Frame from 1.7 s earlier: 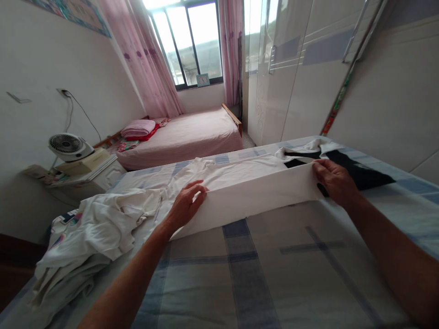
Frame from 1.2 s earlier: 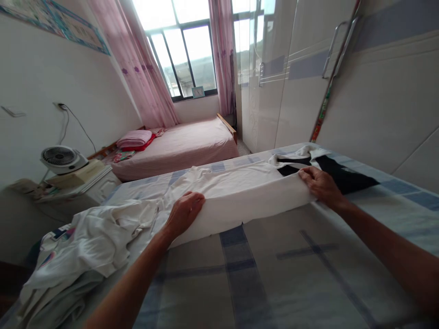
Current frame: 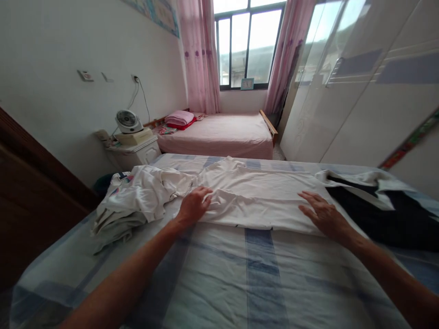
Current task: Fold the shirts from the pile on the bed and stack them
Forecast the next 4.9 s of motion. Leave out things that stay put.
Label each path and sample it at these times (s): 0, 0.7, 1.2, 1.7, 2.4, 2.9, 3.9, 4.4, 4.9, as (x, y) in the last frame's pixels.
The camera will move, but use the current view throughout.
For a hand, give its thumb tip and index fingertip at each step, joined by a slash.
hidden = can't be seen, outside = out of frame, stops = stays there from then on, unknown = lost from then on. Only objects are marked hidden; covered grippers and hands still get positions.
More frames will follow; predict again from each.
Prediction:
white T-shirt with blue bow print: (259, 196) (259, 191) (259, 190) (258, 192) (257, 191) (254, 195) (233, 199) (250, 196) (260, 196)
left hand: (213, 197)/(217, 195) (200, 201)/(201, 204) (201, 195)/(206, 186) (193, 217)/(202, 196) (185, 203)/(191, 195) (220, 228)/(224, 216) (218, 219)/(217, 207) (211, 212)/(209, 211) (206, 208)/(212, 200)
right hand: (300, 206)/(296, 195) (249, 202)/(246, 193) (249, 202)/(246, 195) (249, 202)/(246, 195) (249, 202)/(246, 195) (240, 189)/(239, 186) (213, 180)/(211, 171) (241, 208)/(232, 209) (237, 200)/(223, 195)

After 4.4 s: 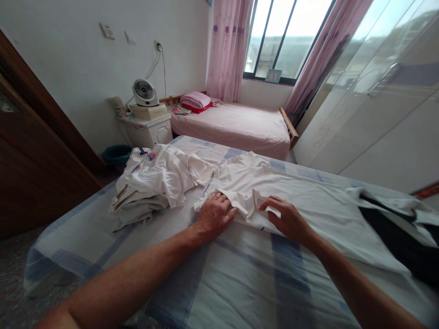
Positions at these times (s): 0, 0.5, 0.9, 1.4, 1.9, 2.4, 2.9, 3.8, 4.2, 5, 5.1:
white T-shirt with blue bow print: (285, 203) (293, 204) (289, 203) (289, 200) (282, 202) (280, 200) (283, 200) (287, 201) (279, 199) (269, 207) (270, 207)
left hand: (236, 209)/(232, 208) (230, 205)/(235, 196) (229, 207)/(229, 194) (237, 219)/(241, 202) (246, 207)/(248, 199) (271, 220)/(273, 204) (272, 231)/(274, 206) (274, 230)/(272, 204) (279, 232)/(275, 205) (240, 165)/(239, 163) (240, 163)/(238, 161)
right hand: (272, 213)/(261, 211) (264, 202)/(249, 194) (269, 202)/(264, 202) (249, 211)/(248, 195) (343, 214)/(334, 206) (358, 220)/(355, 220) (367, 220)/(363, 220) (320, 230)/(319, 213) (336, 227)/(339, 217) (303, 181)/(301, 177) (321, 186)/(314, 181)

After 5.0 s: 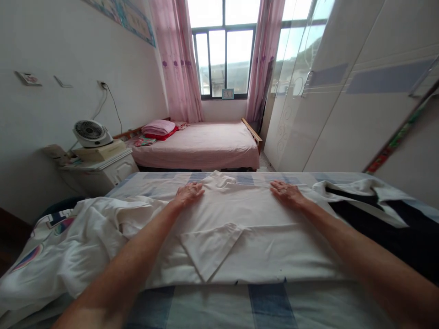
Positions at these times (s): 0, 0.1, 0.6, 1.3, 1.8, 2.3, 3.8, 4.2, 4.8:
white T-shirt with blue bow print: (247, 230) (248, 230) (253, 233) (259, 240) (257, 240) (255, 243) (258, 240) stops
left hand: (203, 191)/(204, 188) (203, 189)/(202, 186) (206, 184)/(204, 186) (202, 228)/(201, 228) (205, 223)/(208, 216) (203, 220)/(203, 210) (176, 204)/(180, 204) (174, 207)/(177, 200) (215, 235)/(213, 218)
right hand: (272, 189)/(270, 184) (290, 189)/(283, 185) (309, 188)/(304, 186) (335, 214)/(326, 212) (331, 213)/(317, 204) (238, 208)/(234, 201) (217, 229)/(216, 213) (217, 228)/(216, 212) (230, 222)/(236, 206)

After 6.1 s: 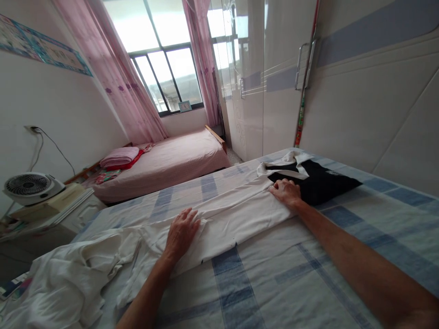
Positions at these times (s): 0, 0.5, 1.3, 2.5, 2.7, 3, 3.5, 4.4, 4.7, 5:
white T-shirt with blue bow print: (219, 221) (221, 222) (222, 225) (219, 227) (221, 222) (218, 225) (218, 227) (245, 212) (260, 210) (254, 210)
left hand: (197, 221)/(198, 212) (198, 222)/(197, 212) (201, 215)/(202, 214) (138, 246)/(134, 265) unknown
right hand: (271, 188)/(274, 189) (274, 187)/(275, 183) (267, 185)/(265, 181) (266, 201)/(262, 196) (265, 201)/(261, 194) (264, 200)/(261, 193) (250, 203)/(248, 192) (273, 177)/(262, 182) (277, 180)/(269, 183) (265, 193)/(270, 181)

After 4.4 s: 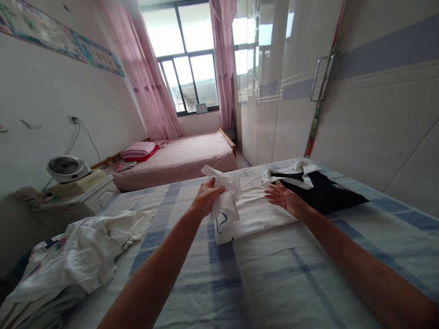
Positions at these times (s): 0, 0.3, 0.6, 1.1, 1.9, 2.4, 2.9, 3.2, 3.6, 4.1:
white T-shirt with blue bow print: (244, 208) (259, 211) (254, 211) (251, 208) (248, 212) (216, 234) (217, 236) (217, 235) (217, 234) (213, 235)
left hand: (229, 189)/(227, 182) (260, 199)/(260, 194) (244, 216)/(247, 211) (282, 210)/(281, 200) (226, 199)/(224, 196) (181, 244)/(178, 232) (194, 219)/(195, 215) (186, 216)/(192, 211) (229, 256)/(229, 232) (204, 215)/(205, 210)
right hand: (276, 182)/(265, 186) (280, 186)/(272, 188) (267, 197)/(274, 186) (287, 187)/(282, 188) (270, 198)/(272, 200) (231, 192)/(228, 188) (236, 202)/(240, 188) (239, 195)/(243, 187) (229, 213)/(228, 202) (222, 257)/(217, 239)

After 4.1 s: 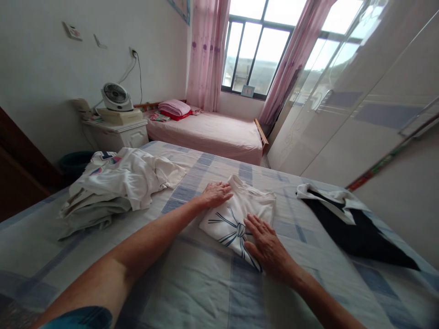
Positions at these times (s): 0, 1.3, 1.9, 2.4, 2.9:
white T-shirt with blue bow print: (240, 218) (241, 218) (242, 222) (241, 220) (246, 210)
left hand: (234, 196)/(233, 191) (235, 216)/(234, 204) (239, 265)/(250, 235) (231, 256)/(248, 235) (235, 223)/(240, 218)
right hand: (245, 240)/(242, 222) (256, 222)/(258, 206) (239, 199)/(237, 192) (231, 185)/(228, 179) (234, 250)/(226, 246)

